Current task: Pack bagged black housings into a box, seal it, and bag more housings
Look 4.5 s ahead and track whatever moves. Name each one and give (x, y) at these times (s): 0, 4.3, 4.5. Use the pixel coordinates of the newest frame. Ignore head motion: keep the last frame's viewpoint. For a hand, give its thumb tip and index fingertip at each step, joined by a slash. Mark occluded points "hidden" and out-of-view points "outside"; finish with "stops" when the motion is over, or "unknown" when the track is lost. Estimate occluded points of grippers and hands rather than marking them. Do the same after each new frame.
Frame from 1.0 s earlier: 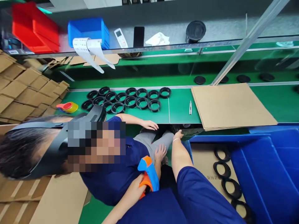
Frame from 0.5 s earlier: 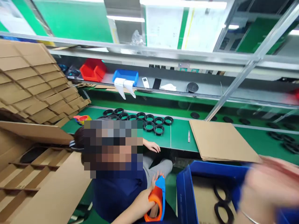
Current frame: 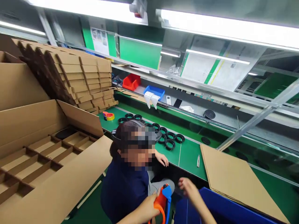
orange and blue tape dispenser: (162, 204) outside outside
right hand: (184, 179)/(181, 179) outside outside

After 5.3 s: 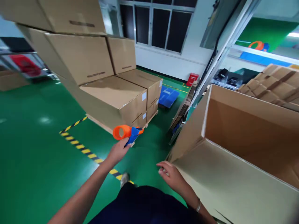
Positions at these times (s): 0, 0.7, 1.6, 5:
orange and blue tape dispenser: (128, 133) (176, 85) (202, 70) (221, 79)
wrapped stack of yellow tape rolls: hidden outside outside (276, 29)
left hand: (129, 146)/(129, 146) (171, 90)/(174, 91) (200, 67)/(203, 72) (218, 80)/(216, 82)
right hand: (159, 173)/(154, 168) (163, 115)/(164, 113) (255, 59)/(257, 58) (265, 37)/(278, 24)

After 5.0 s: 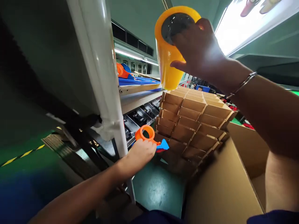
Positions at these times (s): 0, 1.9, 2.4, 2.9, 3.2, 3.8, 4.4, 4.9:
orange and blue tape dispenser: (151, 139) outside outside (148, 217) (148, 213) (152, 199) outside (168, 223)
wrapped stack of yellow tape rolls: (175, 47) (171, 195) (166, 196) (165, 199) (167, 197) (178, 213) (179, 206) (186, 197)
left hand: (150, 145)/(151, 150) (164, 209)/(166, 205) (158, 208)/(159, 213) (151, 194)/(150, 194) (149, 189)/(150, 189) (155, 188)/(153, 183) (166, 221)/(169, 197) (168, 221)/(165, 203)

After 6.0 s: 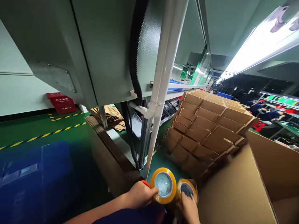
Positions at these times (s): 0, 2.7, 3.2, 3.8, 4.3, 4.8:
orange and blue tape dispenser: (147, 185) outside hidden hidden outside outside
yellow tape roll: (164, 185) hidden hidden hidden hidden outside
left hand: (150, 196)/(154, 194) outside unknown

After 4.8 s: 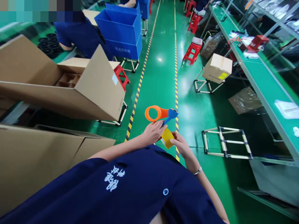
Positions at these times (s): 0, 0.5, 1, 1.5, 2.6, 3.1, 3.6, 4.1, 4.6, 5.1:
orange and blue tape dispenser: (161, 114) (167, 79) (166, 53) (163, 39) (135, 29) (122, 20) (120, 7) (123, 9) stops
yellow tape roll: (167, 138) (170, 93) (175, 62) (170, 44) (144, 29) (132, 19) (131, 7) (132, 7) (132, 7) (134, 9)
left hand: (162, 132)/(166, 126) (167, 92)/(170, 87) (170, 62)/(171, 59) (166, 45)/(167, 45) (143, 30)/(142, 31) (130, 21)/(129, 22) (128, 11)/(126, 10) (130, 12)/(128, 11) stops
right hand: (170, 140)/(168, 136) (174, 90)/(172, 93) (179, 57)/(176, 62) (174, 37)/(170, 42) (147, 24)/(146, 28) (134, 13)/(134, 16) outside/(130, 5) outside/(131, 4) outside/(132, 5) (133, 2)/(133, 9)

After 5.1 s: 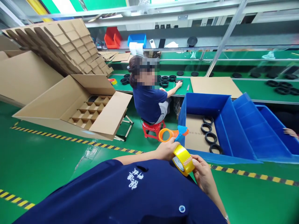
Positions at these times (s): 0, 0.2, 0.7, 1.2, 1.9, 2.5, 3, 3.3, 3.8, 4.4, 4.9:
orange and blue tape dispenser: (173, 134) (173, 134) (180, 138) (174, 130) (173, 133) (176, 133) (174, 134) (177, 132) stops
yellow tape roll: (183, 160) (181, 158) (187, 162) (187, 150) (185, 155) (186, 154) (183, 154) (186, 153) (184, 151) stops
left hand: (177, 153)/(179, 146) (177, 151)/(180, 146) (177, 170)/(182, 153) (185, 159)/(181, 143) (183, 153)/(181, 144) (183, 154)/(183, 145) (183, 158)/(181, 147) (184, 155)/(182, 146) (181, 152)/(186, 144) (183, 155)/(183, 140) (182, 159)/(183, 145)
right hand: (191, 159)/(187, 157) (191, 158)/(186, 155) (196, 158)/(190, 157) (189, 155)/(196, 147) (188, 155)/(196, 147) (191, 156)/(194, 149) (189, 156)/(190, 155) (192, 155)/(193, 150) (194, 150)/(193, 150) (197, 150)/(195, 151) (194, 147)/(193, 151)

